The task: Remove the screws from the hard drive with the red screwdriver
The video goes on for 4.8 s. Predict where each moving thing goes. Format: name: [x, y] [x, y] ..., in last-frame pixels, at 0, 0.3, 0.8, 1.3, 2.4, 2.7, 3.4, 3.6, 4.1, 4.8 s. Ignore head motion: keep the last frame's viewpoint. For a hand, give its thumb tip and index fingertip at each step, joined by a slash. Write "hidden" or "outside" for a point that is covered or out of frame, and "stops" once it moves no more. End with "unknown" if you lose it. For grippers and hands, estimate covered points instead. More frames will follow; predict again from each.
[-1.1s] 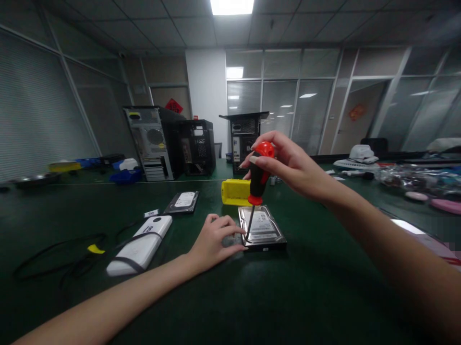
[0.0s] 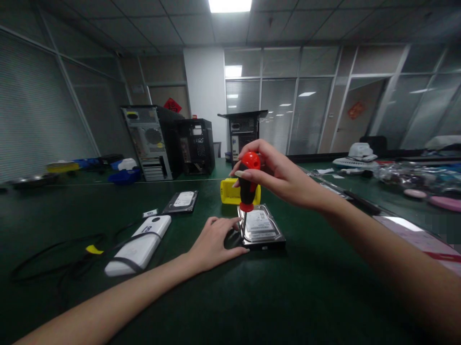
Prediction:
left hand: [246, 251]/[243, 222] [247, 250]/[244, 223] [244, 248]/[244, 219] [245, 249]/[239, 232] [244, 245]/[240, 247] stops

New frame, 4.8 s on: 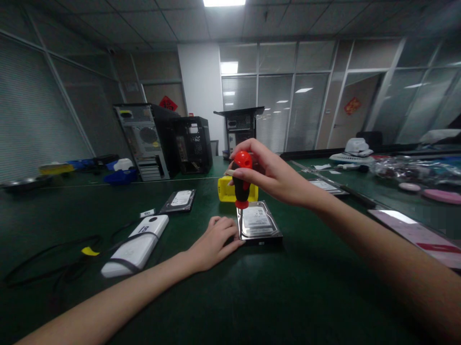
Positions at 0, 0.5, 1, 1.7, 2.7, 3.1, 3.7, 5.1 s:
left hand: [242, 242]/[238, 245] [243, 241]/[238, 244] [243, 240]/[238, 233] [246, 240]/[243, 240] [245, 243]/[240, 236] [246, 243]/[242, 240] stops
right hand: [235, 174]/[232, 160] [235, 175]/[232, 160] [234, 165]/[231, 160] [234, 166]/[231, 160] [231, 170]/[227, 151] [231, 171]/[226, 151] [231, 171]/[226, 152] [230, 174]/[225, 152]

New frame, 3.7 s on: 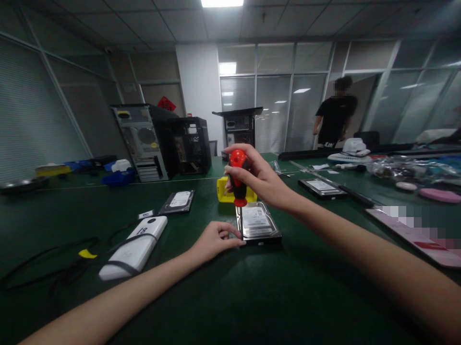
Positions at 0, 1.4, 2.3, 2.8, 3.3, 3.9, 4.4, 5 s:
right hand: [229, 172]/[225, 153] [228, 175]/[223, 152] [228, 175]/[225, 155] [231, 162]/[228, 151] [226, 171]/[230, 157] [231, 158]/[227, 155] [224, 169]/[232, 160] [230, 160]/[223, 153]

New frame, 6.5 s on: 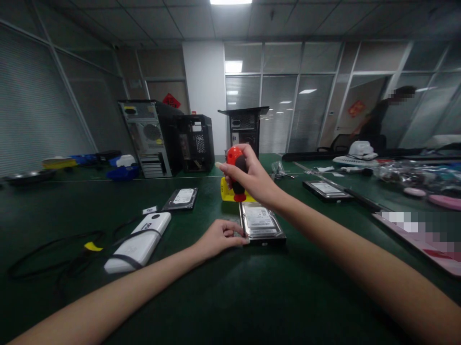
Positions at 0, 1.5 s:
right hand: [218, 168]/[230, 155] [223, 159]/[223, 155]

